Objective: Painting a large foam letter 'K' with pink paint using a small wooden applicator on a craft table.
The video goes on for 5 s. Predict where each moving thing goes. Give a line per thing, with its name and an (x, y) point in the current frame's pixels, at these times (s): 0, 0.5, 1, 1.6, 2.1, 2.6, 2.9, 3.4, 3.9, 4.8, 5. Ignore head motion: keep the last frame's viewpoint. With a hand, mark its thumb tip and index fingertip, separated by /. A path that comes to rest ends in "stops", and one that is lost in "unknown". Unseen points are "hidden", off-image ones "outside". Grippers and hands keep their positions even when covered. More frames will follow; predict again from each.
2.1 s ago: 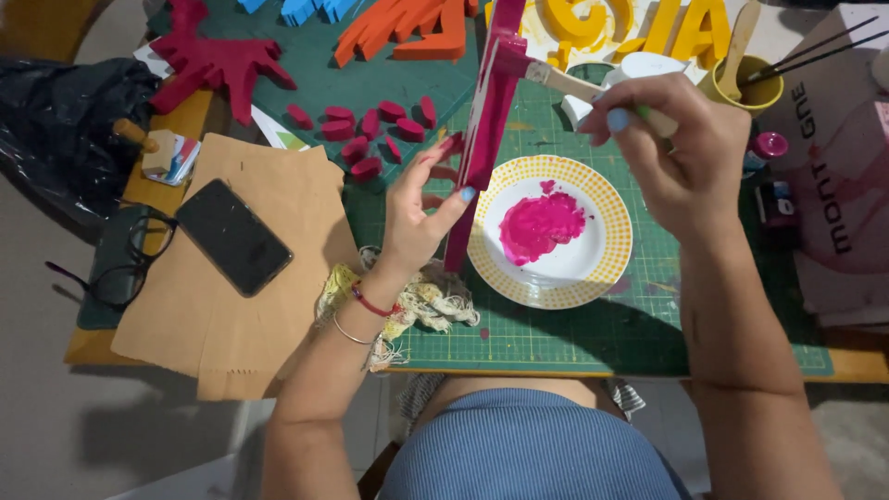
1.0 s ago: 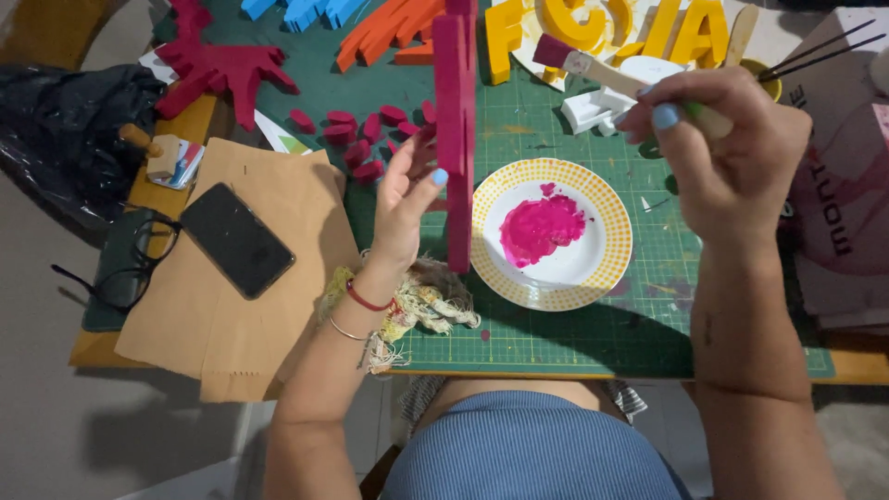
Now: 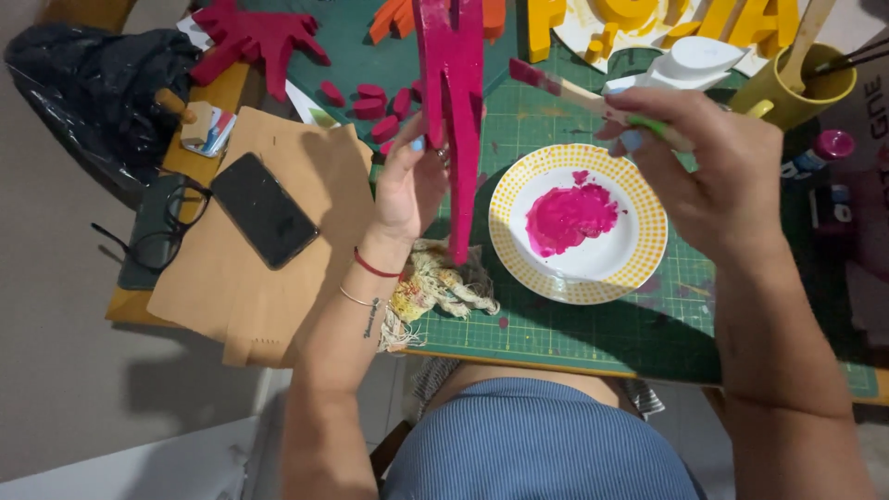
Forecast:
large pink foam letter K: (457, 90) (464, 91) (471, 92) (479, 96) (478, 98) (475, 97) (471, 96) (466, 91) (460, 87) (448, 85) (445, 85)
flat paintbrush with wooden handle and green end: (590, 101) (598, 112) (588, 94) (569, 98) (568, 97) (579, 103) (564, 111) (555, 128) (551, 139) (550, 162) (549, 167)
left hand: (427, 142)/(444, 101) (433, 143)/(454, 111) (441, 146)/(456, 111) (447, 149)/(466, 120) (445, 154)/(467, 122) (443, 149)/(466, 125) (440, 150)/(463, 120) (438, 149)/(458, 123) (433, 144)/(454, 114) (420, 137)/(441, 107) (420, 138)/(439, 102)
right hand: (629, 127)/(618, 99) (632, 120)/(622, 110) (631, 99)/(617, 97) (610, 107)/(594, 100) (606, 103)/(586, 97) (623, 106)/(603, 102) (602, 114)/(582, 110) (589, 129)/(570, 127) (583, 139)/(563, 140) (577, 162)/(560, 159) (583, 165)/(568, 166)

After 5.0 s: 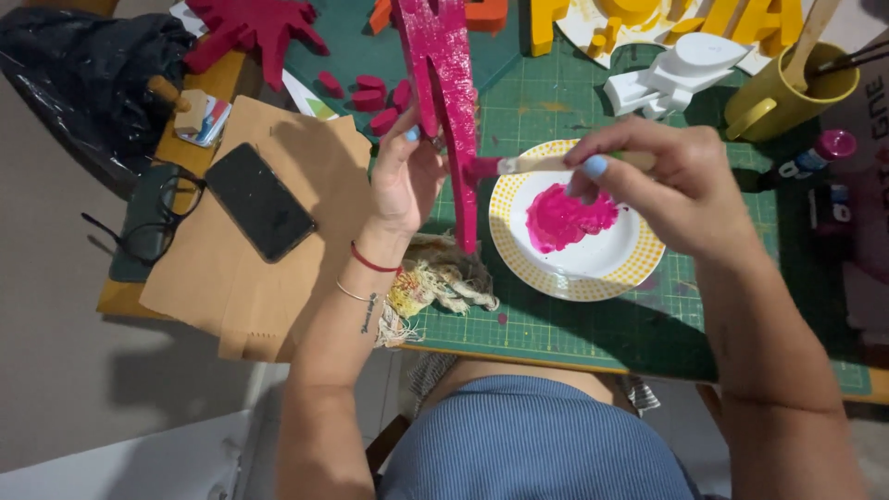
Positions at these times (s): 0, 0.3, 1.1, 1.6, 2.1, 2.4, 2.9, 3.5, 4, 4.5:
large pink foam letter K: (447, 76) (432, 79) (412, 80) (411, 80) (411, 81) (395, 83) (383, 93) (435, 106) (379, 94) (377, 104)
flat paintbrush with wooden handle and green end: (553, 162) (560, 161) (526, 197) (550, 186) (525, 188) (529, 180) (532, 215) (524, 178) (503, 191) (497, 238)
left hand: (421, 130)/(441, 94) (410, 124)/(428, 97) (384, 116)/(397, 81) (384, 116)/(397, 81) (383, 114)/(402, 73) (377, 124)/(401, 76) (364, 130)/(400, 76) (394, 151)/(457, 119) (360, 131)/(398, 79) (355, 133)/(396, 85)
right hand: (587, 161)/(571, 162) (588, 160)/(575, 162) (561, 194)/(542, 195) (585, 183)/(578, 199) (562, 150)/(538, 175) (562, 144)/(542, 167) (566, 187)/(547, 207) (558, 162)/(534, 174) (546, 189)/(518, 193) (530, 208)/(512, 229)

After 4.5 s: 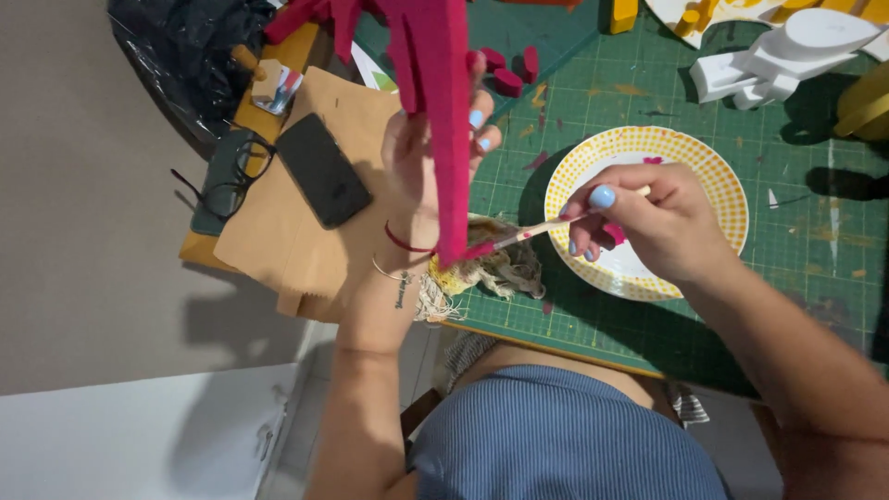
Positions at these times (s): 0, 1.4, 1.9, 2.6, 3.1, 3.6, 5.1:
large pink foam letter K: (440, 76) (503, 88) (499, 66) (510, 100) (511, 106) (513, 108) (488, 93)
flat paintbrush with wooden handle and green end: (550, 225) hidden hidden (725, 217) (702, 240) (702, 226) (573, 226)
left hand: (415, 105)/(461, 57) (477, 114)/(519, 74) (480, 108)/(517, 65) (477, 110)/(519, 70) (478, 110)/(526, 78) (483, 112)/(529, 82) (459, 111)/(508, 63)

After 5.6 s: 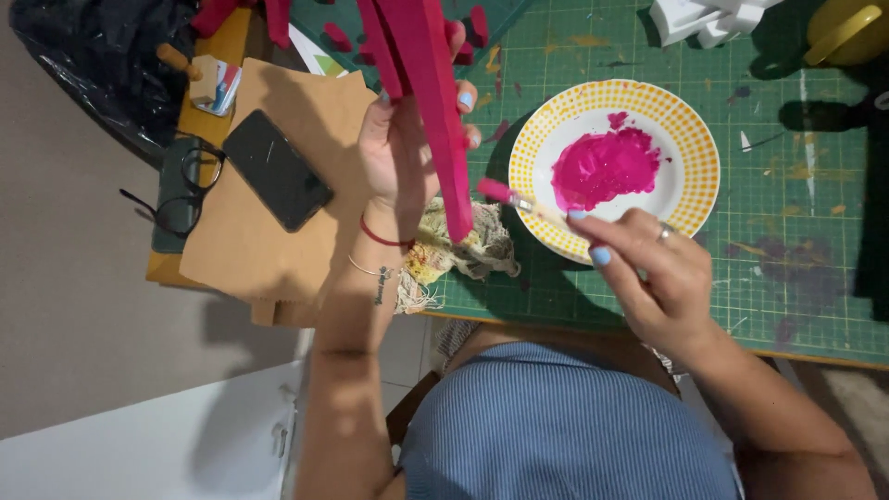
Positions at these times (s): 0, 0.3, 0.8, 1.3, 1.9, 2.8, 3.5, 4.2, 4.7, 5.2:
large pink foam letter K: (424, 69) (421, 66) (414, 65) (406, 61) (429, 60) (432, 55) (465, 62) (464, 60) (457, 44) (463, 34)
flat paintbrush with wooden handle and green end: (556, 219) (536, 226) (536, 234) (540, 246) (574, 222) (597, 213) (566, 137) (575, 111) (568, 135) (593, 158)
left hand: (396, 95)/(443, 36) (393, 94)/(434, 32) (386, 93)/(428, 28) (380, 89)/(419, 22) (399, 83)/(439, 23) (401, 83)/(453, 33) (432, 92)/(485, 56) (423, 99)/(487, 62) (428, 92)/(472, 54) (438, 92)/(460, 31)
right hand: (602, 246)/(576, 220) (574, 244)/(549, 220) (574, 259)/(550, 229) (574, 270)/(553, 242) (620, 243)/(597, 224) (656, 231)/(636, 219) (616, 136)/(595, 124) (629, 106)/(613, 97) (612, 154)/(590, 137) (636, 186)/(620, 164)

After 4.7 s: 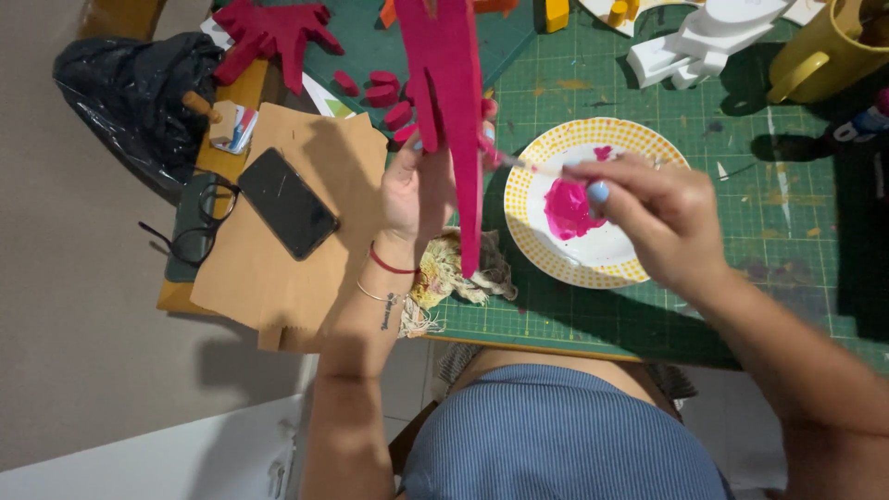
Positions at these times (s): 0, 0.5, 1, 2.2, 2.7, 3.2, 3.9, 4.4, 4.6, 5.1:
large pink foam letter K: (453, 94) (458, 86) (467, 92) (398, 61) (328, 29) (331, 27) (338, 12) (330, 12) (323, 11) (322, 7)
flat paintbrush with wooden handle and green end: (553, 171) (574, 191) (554, 178) (656, 111) (650, 138) (656, 210) (633, 219) stops
left hand: (427, 135)/(466, 102) (436, 135)/(455, 83) (439, 141)/(468, 92) (378, 90)/(382, 87) (304, 42)/(296, 33) (321, 56)/(299, 40) (322, 34)/(318, 19) (328, 43)/(311, 19) (328, 43)/(307, 17) (326, 43)/(301, 6)
right hand: (593, 187)/(573, 173) (615, 215)/(599, 196) (603, 188)/(577, 178) (698, 131)/(688, 110) (690, 144)/(668, 127) (678, 227)/(672, 205) (516, 82)/(512, 72) (459, 63)/(464, 46) (463, 66)/(463, 45) (470, 47)/(475, 70)

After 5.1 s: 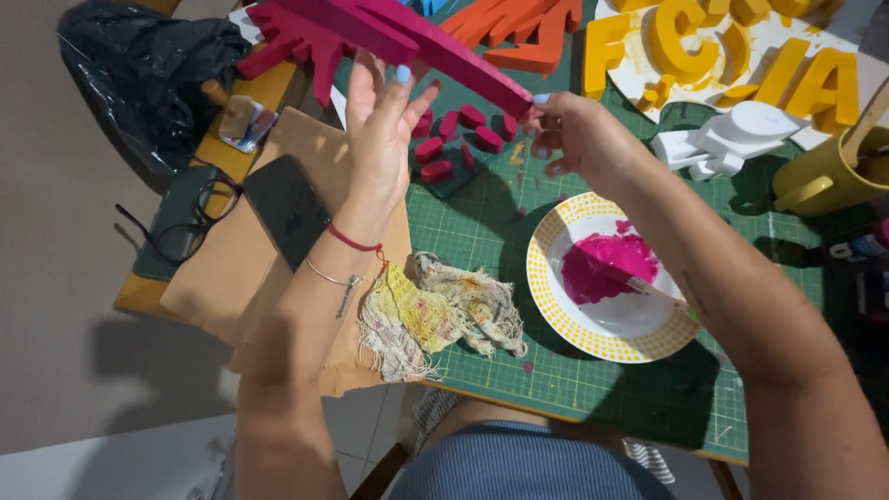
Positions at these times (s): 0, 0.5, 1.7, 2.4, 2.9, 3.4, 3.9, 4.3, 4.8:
large pink foam letter K: (410, 39) (423, 39) (461, 58) (453, 75) (455, 80) stops
left hand: (408, 73)/(388, 33) (417, 81)/(390, 34) (336, 169)/(335, 127) (334, 182)/(337, 145) stops
right hand: (541, 107)/(541, 129) (553, 114)/(539, 120) (559, 75)/(556, 95) (541, 80)/(539, 100) (538, 92)/(536, 104) (539, 96)/(540, 100) (540, 99)/(541, 99) (544, 101)/(549, 93) (542, 107)/(548, 99)

